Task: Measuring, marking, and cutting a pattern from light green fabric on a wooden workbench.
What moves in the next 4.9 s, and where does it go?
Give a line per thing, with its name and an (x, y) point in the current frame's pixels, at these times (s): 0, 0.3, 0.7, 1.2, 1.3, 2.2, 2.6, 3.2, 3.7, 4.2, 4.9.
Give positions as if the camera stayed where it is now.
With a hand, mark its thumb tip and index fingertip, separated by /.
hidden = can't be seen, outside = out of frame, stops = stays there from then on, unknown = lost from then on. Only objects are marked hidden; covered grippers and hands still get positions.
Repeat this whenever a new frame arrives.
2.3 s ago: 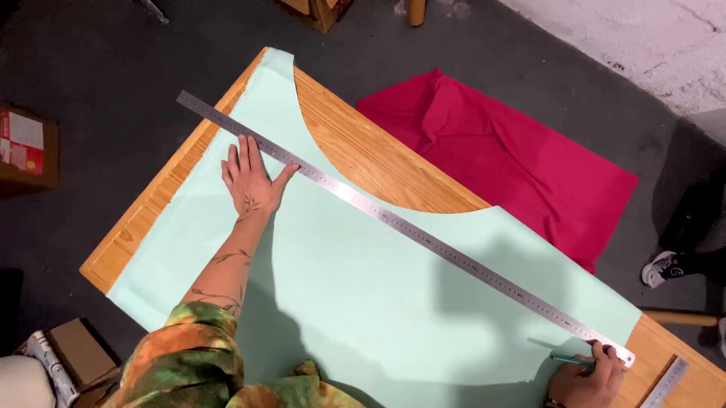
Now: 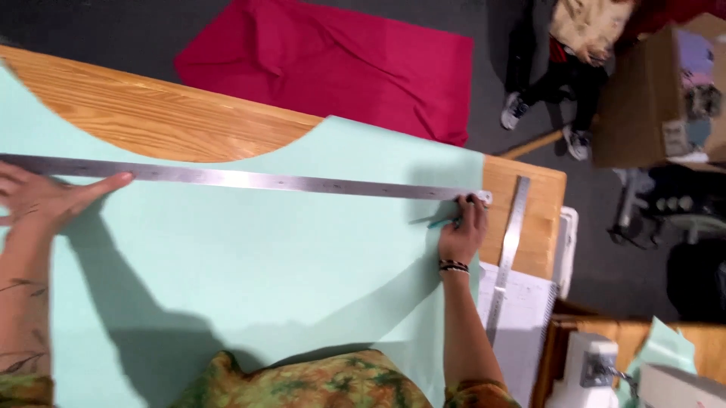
long steel ruler: (216, 178) (208, 179) (207, 178) (230, 181) (266, 180) (167, 175) (199, 174) (214, 174) (223, 176) (236, 176) (236, 176)
green pencil: (442, 223) (442, 224) (444, 222) (338, 183) (205, 146) (37, 129) (274, 151) (440, 196) (438, 194) (459, 186) (505, 185)
right hand: (457, 225)/(459, 199) (459, 224)/(459, 199) (460, 225)/(459, 199) (308, 153)/(309, 144) (195, 145)/(203, 130) (29, 137)/(32, 128) (269, 163)/(262, 155) (438, 211)/(437, 199) (437, 206)/(440, 210) (456, 197)/(441, 195) (493, 181)/(492, 180)

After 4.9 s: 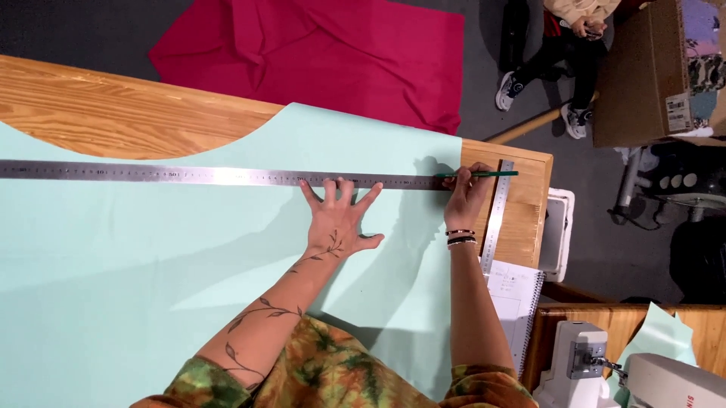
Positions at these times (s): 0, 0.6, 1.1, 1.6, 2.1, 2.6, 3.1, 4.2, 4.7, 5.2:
long steel ruler: (187, 175) (163, 173) (139, 177) (111, 200) (160, 205) (162, 281) (59, 357) outside outside (75, 374)
green pencil: (482, 173) (367, 161) (192, 153) (404, 159) (380, 197) (375, 274) (368, 346) outside outside (389, 391)
light green fabric piece: (193, 266) (193, 266) (193, 266) (193, 266) (193, 266) (195, 264) (213, 284) (191, 253) (187, 239) (234, 242)
left hand: (376, 235)/(378, 184) (375, 240)/(372, 188) (372, 211)/(381, 186) (343, 250)/(340, 207) (229, 341)/(200, 306) (186, 356)/(126, 302) (184, 356)/(110, 305) (268, 404)/(274, 324) (303, 339)/(298, 266) (268, 330)/(262, 292)
right hand: (470, 170)/(469, 169) (349, 165)/(356, 163) (178, 165)/(181, 157) (379, 177)/(384, 171) (384, 224)/(391, 219) (347, 311)/(366, 296) (327, 357)/(358, 371) outside outside (340, 396)/outside

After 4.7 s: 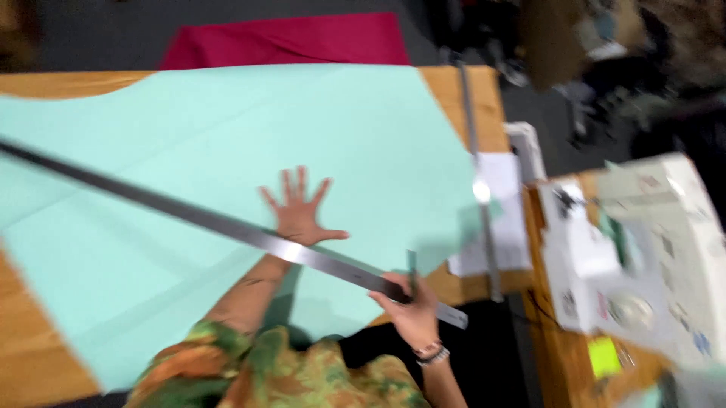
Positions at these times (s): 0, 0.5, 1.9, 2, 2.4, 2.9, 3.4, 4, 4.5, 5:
long steel ruler: (227, 226) (210, 214) (184, 211) (185, 209) (224, 204) (224, 204) (224, 204) (229, 203) (237, 192) (246, 191)
green pencil: (412, 273) (427, 246) (389, 226) (391, 227) (513, 181) (517, 217) (521, 219) (412, 193) (478, 200) (446, 199)
light green fabric piece: (233, 193) (269, 192) (240, 197) (241, 194) (242, 200) (242, 196) (257, 187) (271, 186) stops
short steel ruler: (480, 181) (480, 181) (480, 181) (480, 181) (479, 107) (484, 134) (448, 148) (445, 140) stops
left hand: (348, 236)/(328, 178) (319, 238)/(305, 210) (220, 372)/(206, 391) (224, 370)/(225, 374) (213, 375)/(212, 373) (227, 367)/(226, 366) (262, 353)/(259, 351) (270, 351)/(268, 356) (302, 340)/(296, 358) (318, 335)/(313, 350)
right hand: (372, 293)/(387, 283) (390, 268)/(415, 269) (364, 261)/(389, 247) (369, 260)/(392, 247) (492, 196)/(502, 195) (491, 223)/(500, 219) (490, 230)/(503, 226) (394, 224)/(413, 215) (453, 216)/(472, 211) (431, 219)/(444, 197)

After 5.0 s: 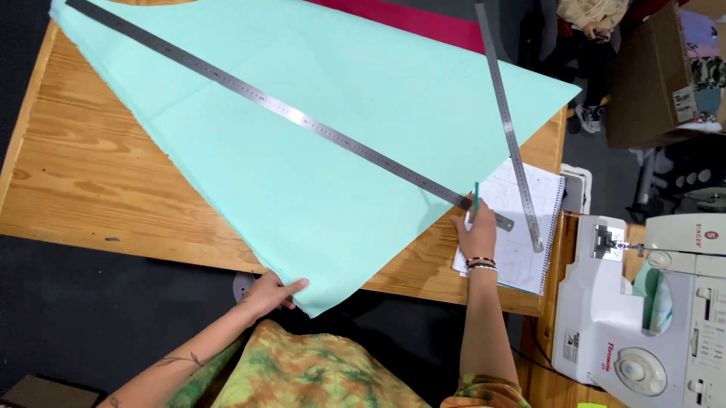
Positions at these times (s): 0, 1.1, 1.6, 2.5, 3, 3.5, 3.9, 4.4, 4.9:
long steel ruler: (286, 111) (271, 128) (276, 120) (270, 151) (223, 154) (213, 152) (219, 150) (206, 145) (191, 129)
green pencil: (475, 201) (424, 234) (436, 225) (385, 287) (355, 289) (351, 288) (356, 290) (360, 287) (361, 261)
light green fabric piece: (312, 130) (295, 134) (309, 132) (313, 128) (308, 120) (281, 108) stops
left hand: (304, 284)/(295, 297) (284, 277)/(285, 245) (308, 274)/(315, 237) (270, 215)/(251, 160) (261, 197)/(201, 139) (249, 176)/(231, 145) (213, 126)/(174, 79) (196, 121)/(159, 76) (189, 124)/(151, 74)
right hand: (453, 216)/(474, 198) (399, 249)/(420, 250) (416, 244)/(439, 222) (366, 289)/(372, 271) (340, 290)/(346, 271) (341, 294)/(344, 272) (345, 298)/(353, 275) (340, 298)/(350, 280) (320, 268)/(348, 277)

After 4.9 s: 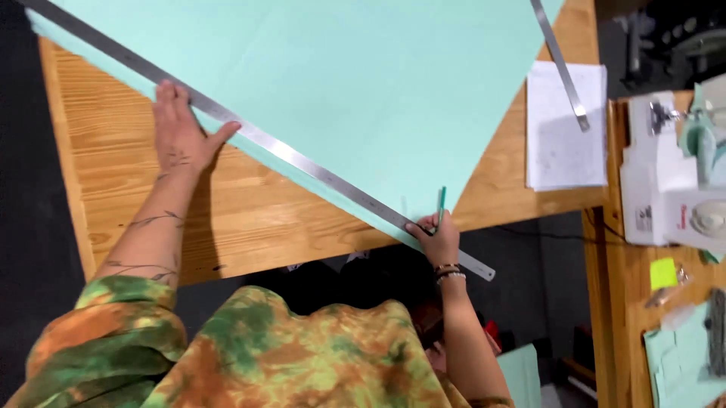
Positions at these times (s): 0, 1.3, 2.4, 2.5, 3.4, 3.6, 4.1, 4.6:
long steel ruler: (250, 133) (255, 133) (275, 144) (274, 143) (274, 142) (273, 144) (279, 146) (280, 150)
green pencil: (440, 207) (444, 202) (380, 161) (378, 159) (374, 157) (375, 159) (380, 160) (380, 172)
left hand: (239, 128)/(180, 87) (245, 128)/(174, 84) (249, 131)/(177, 84) (250, 132)/(179, 86) (213, 107)/(197, 97) (224, 110)/(226, 101) (245, 115)/(267, 146) (244, 125)/(264, 149)
right hand: (404, 227)/(432, 225) (411, 216)/(435, 222) (361, 197)/(380, 187) (361, 196)/(381, 188) (359, 195)/(375, 184) (362, 195)/(376, 189) (357, 198)/(378, 190) (346, 160)/(360, 175)

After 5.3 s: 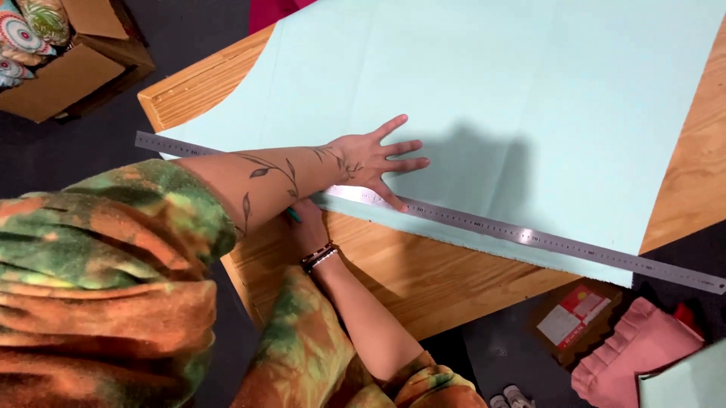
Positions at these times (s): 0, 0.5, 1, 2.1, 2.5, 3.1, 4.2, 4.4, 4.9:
long steel ruler: (414, 207) (409, 206) (399, 206) (486, 224) (510, 229) (493, 229) (416, 207) (436, 210) (505, 140)
green pencil: (294, 214) (322, 232) (490, 274) (581, 236) (663, 302) (641, 296) (630, 272) (681, 290) outside
left hand: (358, 183)/(403, 214) (362, 184)/(407, 210) (365, 186)/(409, 220) (482, 225)/(569, 237) (493, 226)/(578, 249) (488, 227)/(577, 250) (517, 272)/(527, 250) (497, 263)/(506, 243) (453, 225)/(462, 225)
right hand: (275, 213)/(276, 200) (314, 220)/(311, 205) (481, 258)/(477, 257) (569, 253)/(568, 251) (648, 291)/(627, 282) (627, 279)/(627, 283) (626, 278)/(634, 255) (656, 288)/(659, 265) (712, 287)/(712, 267)

